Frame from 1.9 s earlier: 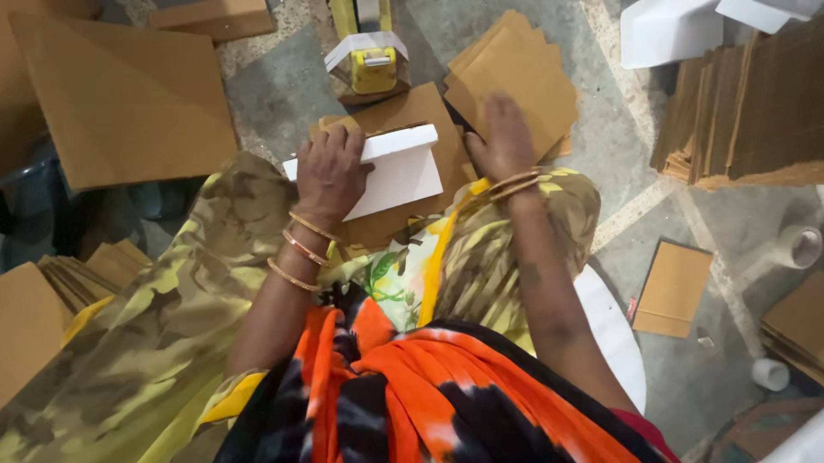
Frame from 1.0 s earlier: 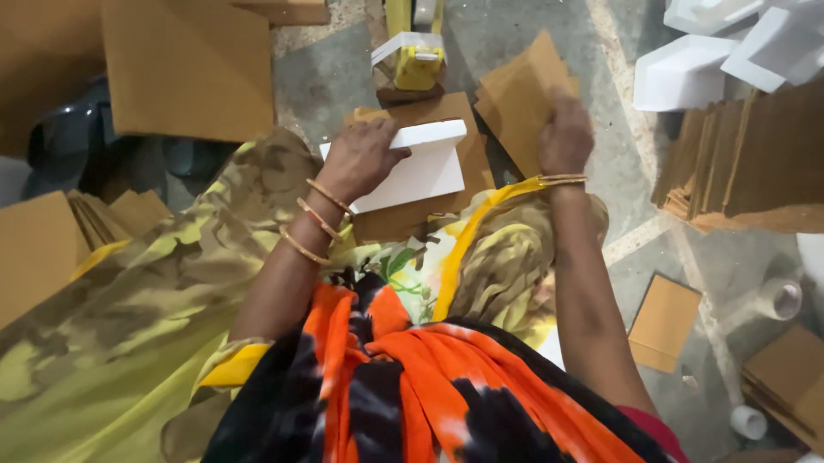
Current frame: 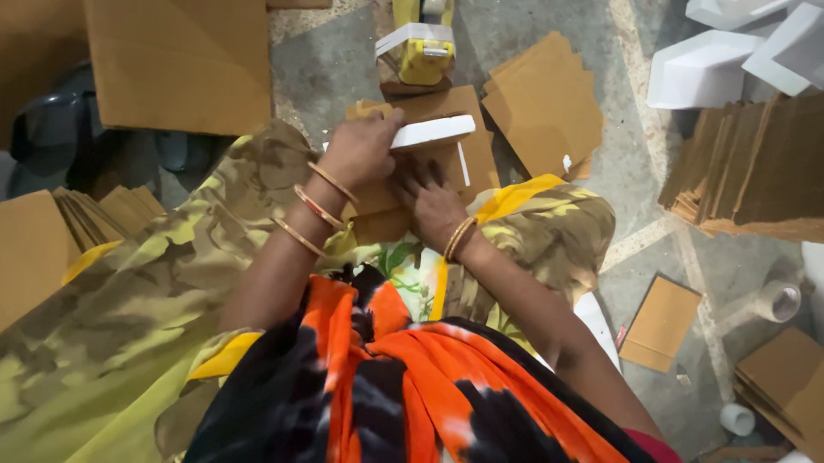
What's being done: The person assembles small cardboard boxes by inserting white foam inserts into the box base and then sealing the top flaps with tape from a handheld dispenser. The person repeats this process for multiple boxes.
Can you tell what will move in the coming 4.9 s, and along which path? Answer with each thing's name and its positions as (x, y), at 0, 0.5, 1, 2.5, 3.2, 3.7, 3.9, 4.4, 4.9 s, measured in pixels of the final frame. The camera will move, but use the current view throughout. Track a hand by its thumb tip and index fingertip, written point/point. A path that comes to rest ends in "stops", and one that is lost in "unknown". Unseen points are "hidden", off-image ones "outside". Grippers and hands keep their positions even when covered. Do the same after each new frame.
white L-shaped foam piece: (409, 139) (406, 138) (398, 137) (395, 122) (395, 119) (394, 123) (390, 123) (406, 156) (415, 152)
creased brown cardboard sheet: (402, 177) (414, 174) (408, 177) (409, 163) (409, 163) (409, 168) (407, 168) (417, 191) (423, 192)
left hand: (390, 151)/(400, 124) (407, 157)/(398, 124) (409, 146)/(408, 123) (390, 128)/(396, 109) (400, 132)/(397, 111) (393, 140)/(394, 116) (399, 138)/(394, 111) (408, 164)/(412, 143) (420, 168)/(420, 143)
right hand: (413, 214)/(393, 177) (453, 161)/(475, 111) (434, 152)/(449, 109) (440, 28)/(442, 39) (454, 138)/(466, 132) (462, 95)/(470, 49) (438, 80)/(448, 31) (458, 139)/(477, 90) (484, 143)/(482, 120)

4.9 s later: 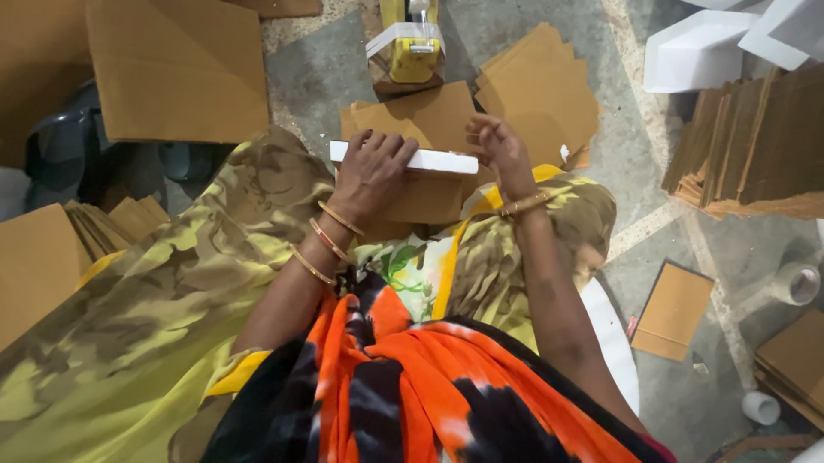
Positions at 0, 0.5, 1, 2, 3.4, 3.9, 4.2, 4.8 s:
white L-shaped foam piece: (404, 158) (447, 138) (441, 134) (463, 122) (464, 164) (463, 170) (436, 128) (381, 147)
creased brown cardboard sheet: (415, 197) (440, 174) (437, 175) (455, 161) (450, 200) (449, 207) (428, 182) (400, 180)
left hand: (411, 174)/(409, 149) (392, 146)/(391, 121) (395, 144)/(392, 119) (416, 144)/(409, 117) (426, 184)/(422, 149) (410, 182)/(410, 154) (420, 160)/(402, 118) (396, 146)/(403, 121)
right hand: (475, 145)/(472, 122) (486, 158)/(490, 136) (432, 41)/(426, 49) (414, 162)/(415, 158) (418, 140)/(416, 112) (408, 132)/(424, 114) (460, 154)/(460, 121) (494, 147)/(509, 126)

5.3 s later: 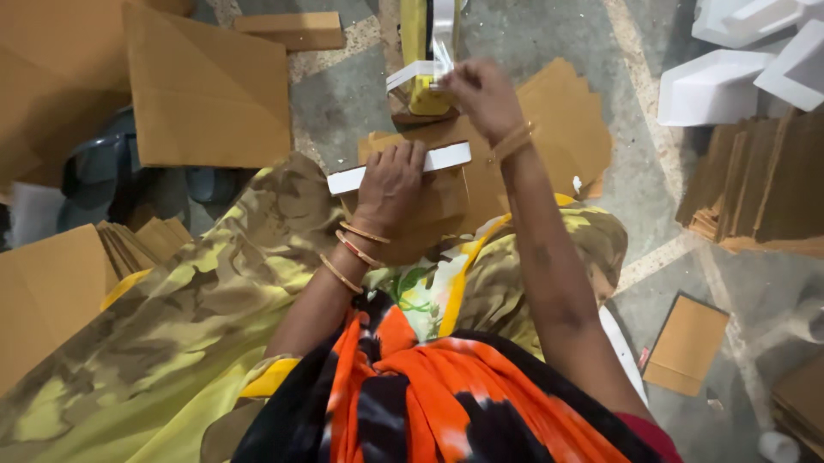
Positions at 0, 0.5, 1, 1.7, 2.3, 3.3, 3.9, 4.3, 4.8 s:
white L-shaped foam piece: (399, 168) (393, 145) (395, 145) (396, 161) (408, 178) (446, 159) (474, 144) stops
creased brown cardboard sheet: (412, 201) (403, 186) (405, 184) (409, 197) (414, 213) (442, 195) (469, 183) stops
left hand: (430, 174)/(420, 144) (410, 145)/(417, 126) (409, 150)/(417, 130) (416, 164)/(425, 139) (435, 191)/(434, 170) (385, 169)/(392, 146) (411, 166)/(417, 137) (427, 165)/(426, 137) (425, 167)/(423, 134)
right hand: (448, 77)/(444, 84) (446, 169)/(442, 167) (472, 143)/(473, 99) (447, 137)/(463, 83) (452, 195)/(460, 159) (459, 63)/(453, 71) (425, 177)/(423, 174) (424, 184)/(419, 174) (436, 114)/(455, 63)

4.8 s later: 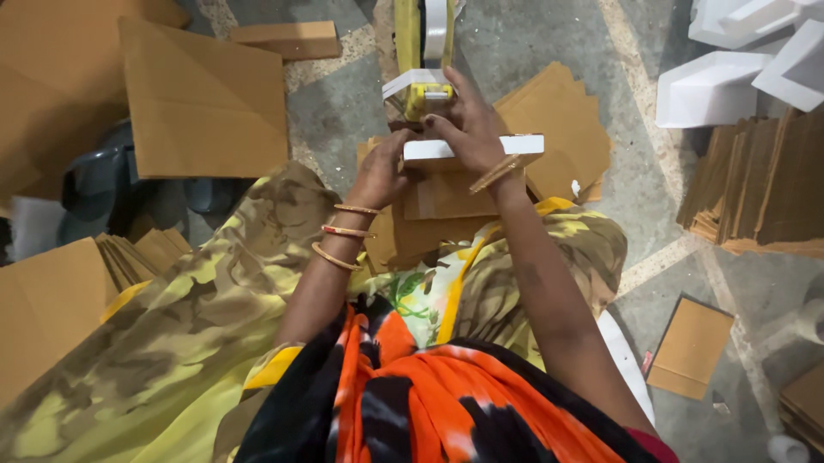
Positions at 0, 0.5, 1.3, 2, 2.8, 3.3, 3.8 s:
white L-shaped foam piece: (472, 147) (473, 166) (473, 175) (446, 174) hidden hidden hidden
creased brown cardboard sheet: (461, 189) (458, 201) (460, 211) (447, 211) hidden hidden hidden
left hand: (421, 170)/(418, 138) (415, 183)/(416, 157) (434, 196)/(433, 168) (423, 192)/(408, 168) (402, 149)/(395, 114) (416, 182)/(405, 160) (422, 175)/(410, 151)
right hand: (430, 117)/(447, 67) (425, 141)/(431, 108) (428, 153)/(421, 136) (457, 181)/(470, 129) (534, 101)/(545, 86) unknown

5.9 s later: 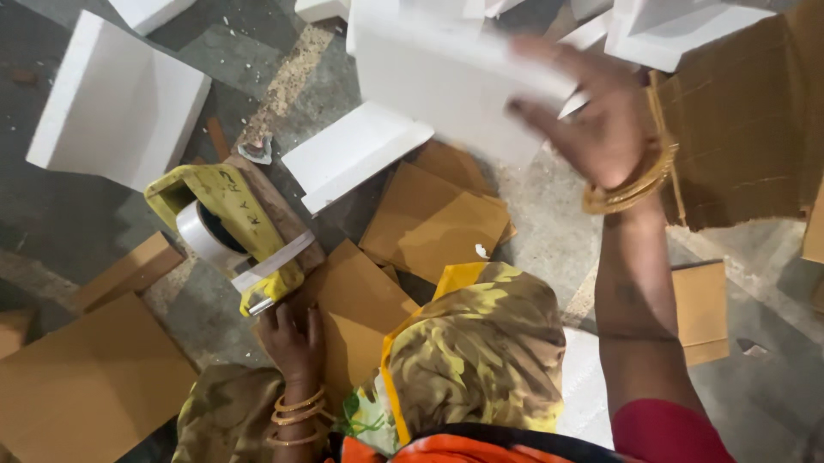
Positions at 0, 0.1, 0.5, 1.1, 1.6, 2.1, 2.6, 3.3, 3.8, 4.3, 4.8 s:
white L-shaped foam piece: (457, 80) (524, 45) (442, 75) (351, 107) stops
white L-shaped foam piece: hidden hidden hidden (490, 7) (416, 196) (368, 259) (415, 231) (342, 336) (348, 331) (349, 356) (343, 338)
brown cardboard sheet: (354, 309) (354, 309) (354, 309) (354, 309) (354, 309) (353, 331) (314, 362) (348, 363) (275, 332) (352, 428) (321, 308)
left hand: (311, 306)/(292, 302) (310, 307)/(291, 302) (317, 336)/(293, 319) (322, 304)/(301, 287) (326, 311)/(305, 294) (322, 324)/(297, 306) (281, 340)/(266, 319) (300, 332)/(293, 309) (280, 334)/(288, 309) (315, 359)/(291, 320) (312, 344)/(287, 323)
right hand: (525, 92)/(547, 27) (532, 76)/(562, 11) unknown

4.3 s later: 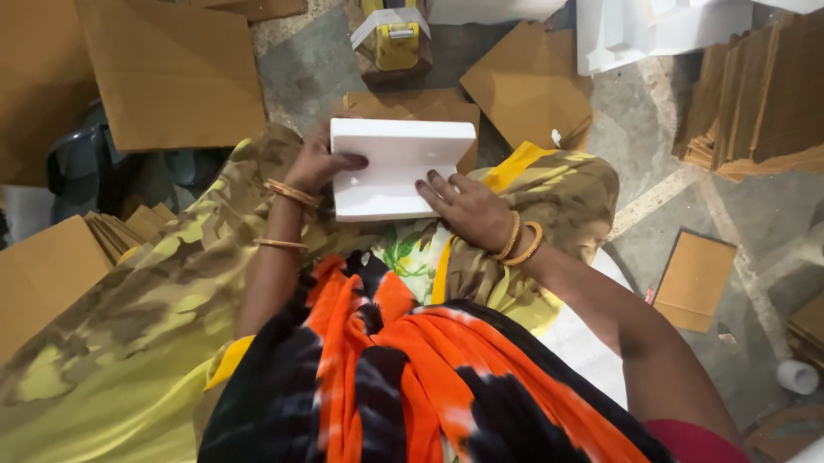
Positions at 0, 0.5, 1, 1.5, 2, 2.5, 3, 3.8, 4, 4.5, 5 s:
white L-shaped foam piece: (399, 165) (401, 145) (408, 140) (422, 145) (434, 141) (434, 144) (424, 143) (431, 132) (428, 108) (422, 100) (411, 110)
brown cardboard sheet: (380, 219) (400, 101) (400, 101) (414, 103) hidden hidden hidden hidden hidden hidden hidden
creased brown cardboard sheet: (528, 87) (528, 87) (528, 87) (528, 87) (540, 70) (534, 77) (518, 48) (406, 177) (412, 155) (416, 145) (400, 150)
left hand: (364, 161)/(357, 118) (367, 147)/(355, 115) (375, 145)/(350, 92) (401, 135)/(391, 103) (418, 135)/(404, 116) (417, 136)/(402, 121) (411, 136)/(396, 121) (405, 157)/(408, 128) (385, 134)/(387, 114) (386, 126)/(388, 104) (394, 125)/(381, 96)
right hand: (446, 202)/(422, 177) (451, 152)/(485, 101) (457, 113)/(456, 95) (449, 116)/(449, 96) (501, 119)/(518, 71) (529, 91)/(524, 66) (520, 128)/(515, 96) (421, 207)/(400, 174) (417, 199)/(403, 158) (473, 117)/(488, 71) (445, 115)/(451, 83)

